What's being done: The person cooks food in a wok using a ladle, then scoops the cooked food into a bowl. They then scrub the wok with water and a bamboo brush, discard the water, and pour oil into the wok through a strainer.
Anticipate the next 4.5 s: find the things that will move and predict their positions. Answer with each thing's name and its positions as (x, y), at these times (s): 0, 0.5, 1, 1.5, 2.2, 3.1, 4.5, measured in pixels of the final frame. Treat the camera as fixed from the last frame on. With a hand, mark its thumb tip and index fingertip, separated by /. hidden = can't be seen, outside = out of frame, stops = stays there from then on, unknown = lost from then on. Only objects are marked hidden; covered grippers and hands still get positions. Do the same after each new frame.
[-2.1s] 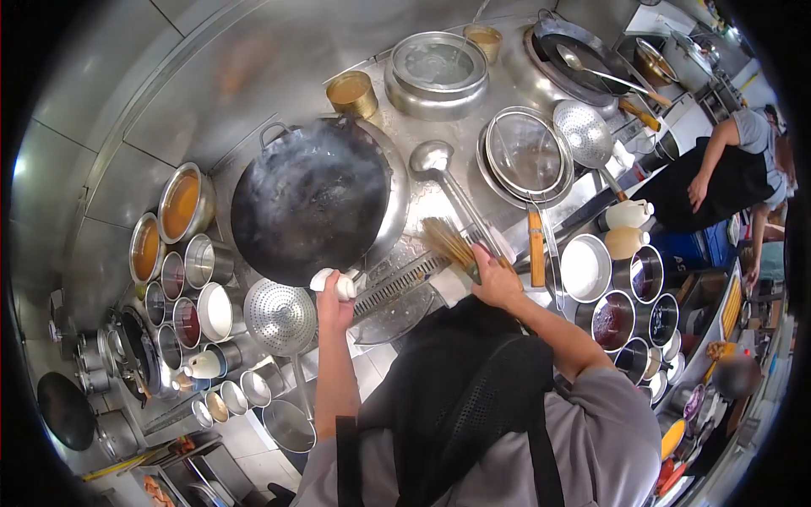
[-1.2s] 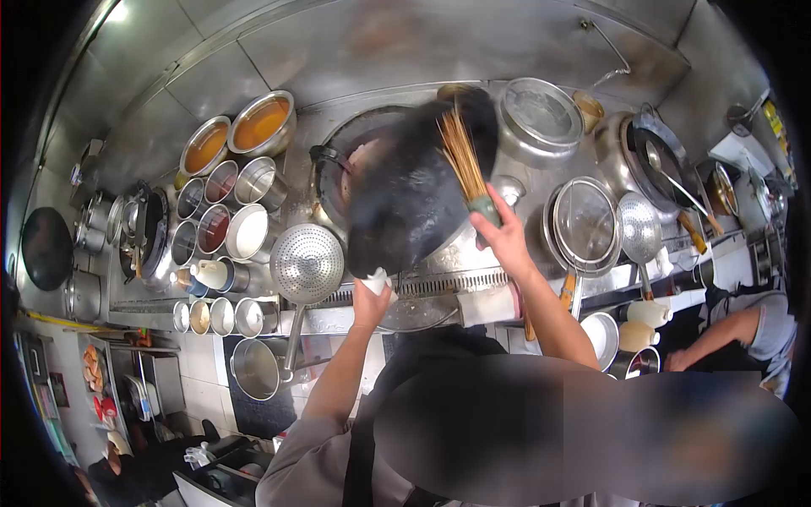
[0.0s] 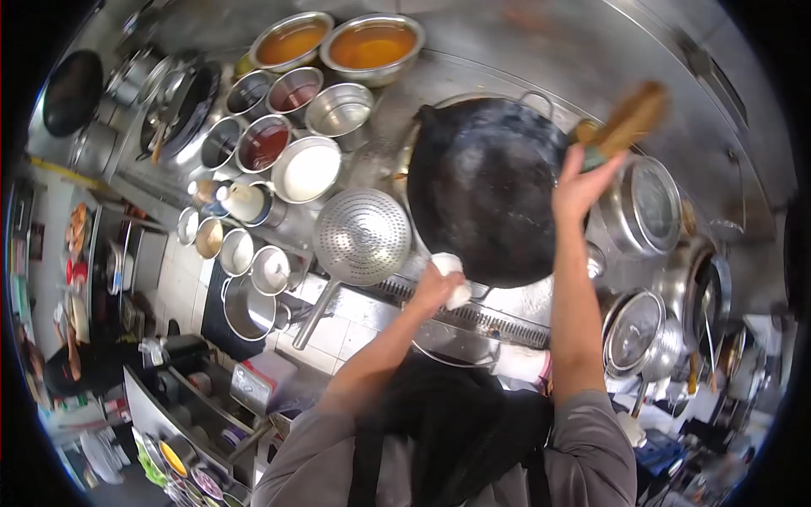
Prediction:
bamboo wok brush: (621, 127) (464, 224) (465, 181) (638, 266) (528, 334) stops
white cloth: (451, 279) (451, 279) (456, 281) (424, 287) (381, 315) stops
left hand: (459, 279)/(456, 264) (458, 270)/(454, 265) (463, 274)/(451, 260) (429, 279)/(418, 265) (384, 324)/(367, 300) (334, 381)/(322, 381) (342, 413)/(337, 415)
right hand: (577, 146)/(625, 147) (487, 250)/(489, 226) (468, 222)/(485, 197) (599, 293)/(626, 291) (573, 331)/(590, 319) (570, 322)/(583, 311) (542, 202)/(545, 190)

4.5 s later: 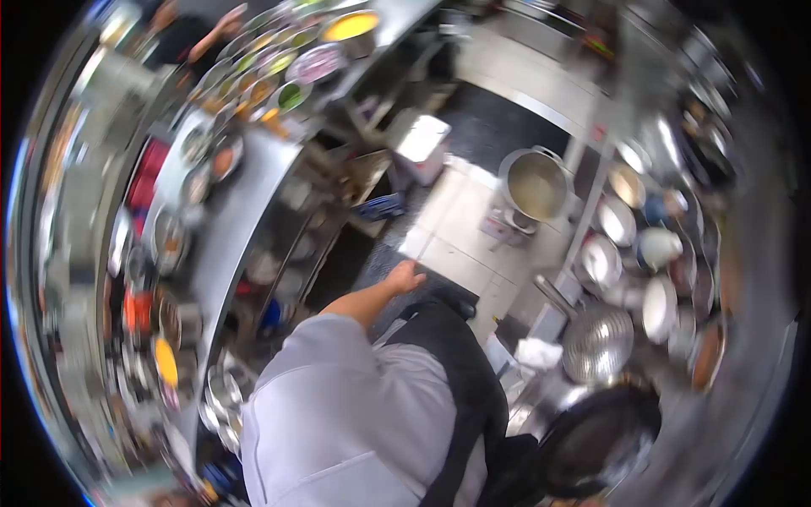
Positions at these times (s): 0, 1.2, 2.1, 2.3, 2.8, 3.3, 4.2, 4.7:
wire skimmer with wooden handle: hidden outside (583, 505) (605, 455) (595, 446) (586, 453) stops
fine mesh strainer with metal handle: hidden outside (584, 499) (605, 449) (596, 440) (590, 445) stops
left hand: (424, 278)/(416, 265) outside/(420, 502) (559, 485)/(557, 474) (583, 426)/(579, 417) (591, 405)/(585, 397) (593, 402)/(590, 390) outside outside
right hand: (587, 485)/(590, 485) (403, 499)/(408, 504) (448, 493)/(451, 488) (507, 468)/(505, 457) (548, 443)/(542, 445) (513, 465)/(509, 458) outside outside

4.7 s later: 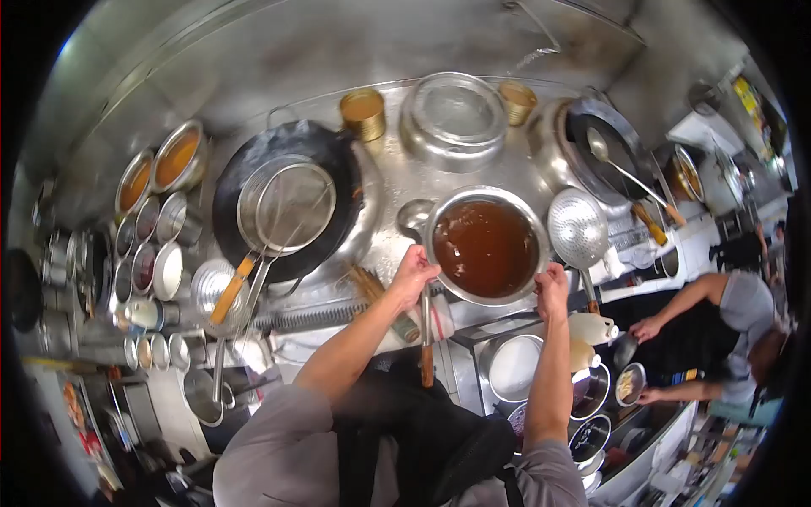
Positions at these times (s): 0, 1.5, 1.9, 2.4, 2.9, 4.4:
steel oil bowl: (485, 246) (335, 212) (331, 198) (305, 163) (275, 161) (510, 237)
left hand: (441, 267)/(431, 256) (262, 263)/(262, 264) (269, 253)/(270, 252) (282, 236)/(285, 235) (285, 238)/(283, 232) (240, 299)/(236, 296)
right hand: (537, 275)/(543, 266) (367, 152)/(373, 151) (332, 125)/(351, 116) (234, 123)/(249, 106) (180, 180)/(186, 164) (370, 332)/(373, 320)

